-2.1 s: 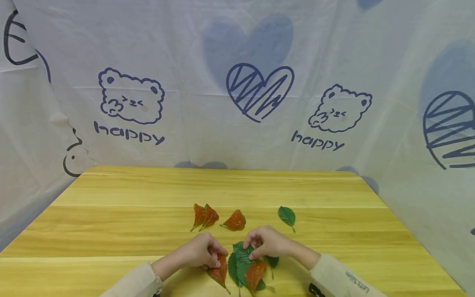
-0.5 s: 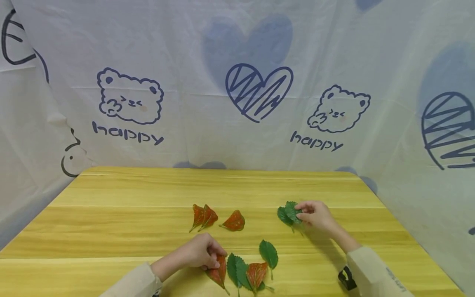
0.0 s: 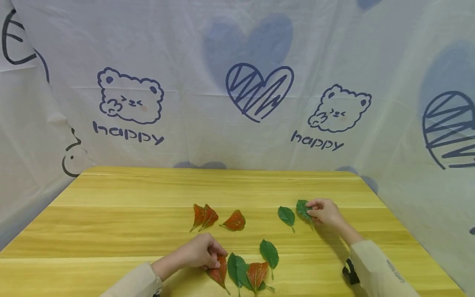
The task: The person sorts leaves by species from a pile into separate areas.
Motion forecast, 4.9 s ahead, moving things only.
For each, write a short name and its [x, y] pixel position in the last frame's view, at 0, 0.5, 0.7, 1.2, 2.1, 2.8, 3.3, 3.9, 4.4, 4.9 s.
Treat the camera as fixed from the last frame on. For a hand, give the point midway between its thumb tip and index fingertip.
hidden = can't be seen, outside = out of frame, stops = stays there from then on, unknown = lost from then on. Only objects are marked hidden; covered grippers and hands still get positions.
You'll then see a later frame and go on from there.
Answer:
left hand: [223, 255] [223, 256] [223, 256] [223, 256] [223, 256] [223, 256] [223, 256] [224, 251] [226, 240] [228, 231]
right hand: [302, 207] [299, 211] [298, 211] [298, 211] [276, 230] [265, 245] stops

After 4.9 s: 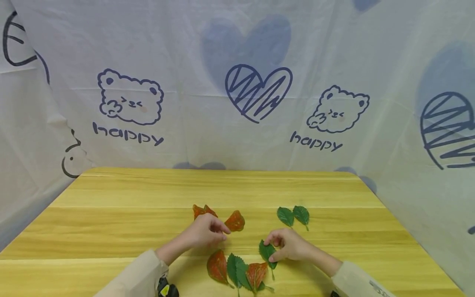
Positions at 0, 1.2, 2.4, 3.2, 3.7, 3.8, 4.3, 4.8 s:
small red leaf: [235, 221] [235, 221] [223, 219] stops
left hand: [227, 231] [235, 210] [223, 211] [220, 213] [217, 212] [218, 213] [221, 225] [224, 240]

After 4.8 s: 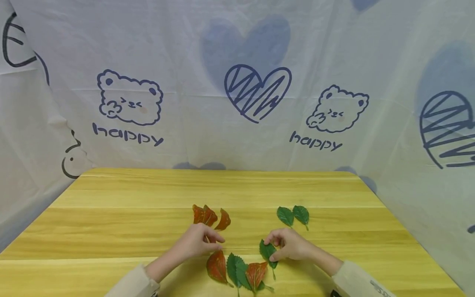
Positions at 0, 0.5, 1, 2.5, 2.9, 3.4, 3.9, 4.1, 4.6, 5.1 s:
oval green leaf: [234, 269] [234, 269] [234, 269] [234, 269] [234, 269] [233, 270] [233, 272] [236, 270] [241, 257] [250, 235]
left hand: [223, 240] [225, 253] [224, 258] [220, 261] stops
right hand: [264, 247] [264, 247] [264, 247] [243, 239] [233, 249] [229, 254] [233, 256] [235, 254] [239, 242] [247, 230]

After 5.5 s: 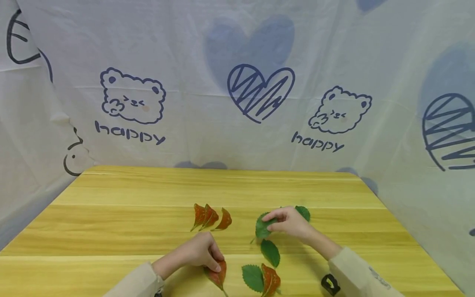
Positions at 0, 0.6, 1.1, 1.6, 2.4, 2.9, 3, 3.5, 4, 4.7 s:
oval green leaf: [264, 225] [292, 219] [307, 210] [319, 206] [318, 216] stops
right hand: [262, 221] [284, 212] [299, 206] [313, 204] [314, 211] [309, 209] [305, 209] [291, 216] [277, 229] [262, 243]

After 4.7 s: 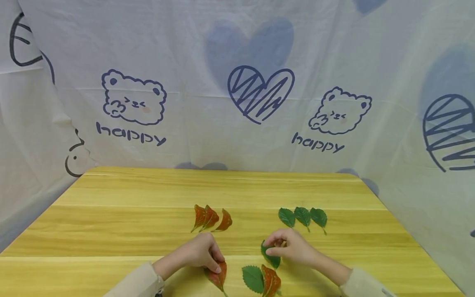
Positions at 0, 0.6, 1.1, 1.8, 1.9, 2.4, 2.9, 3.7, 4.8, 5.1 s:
large red leaf: [217, 274] [217, 274] [217, 274] [217, 271] [216, 270] [212, 270] [215, 269] [221, 248] [197, 239] [195, 243]
left hand: [222, 261] [222, 261] [222, 261] [222, 258] [221, 258] [215, 257] [207, 259] [217, 240] [199, 225] [196, 229]
right hand: [262, 244] [256, 258] [254, 265] stops

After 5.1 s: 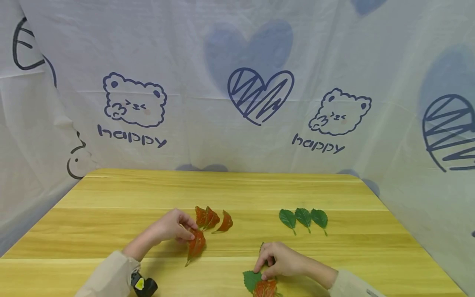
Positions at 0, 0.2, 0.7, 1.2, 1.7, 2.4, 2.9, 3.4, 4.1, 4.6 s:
left hand: [197, 230] [197, 232] [197, 232] [199, 227] [219, 237] [241, 264] [246, 272] [243, 271] stops
right hand: [255, 268] [255, 268] [255, 268] [255, 268] [257, 265] [260, 264] [264, 255] [267, 248] [264, 252] [270, 250]

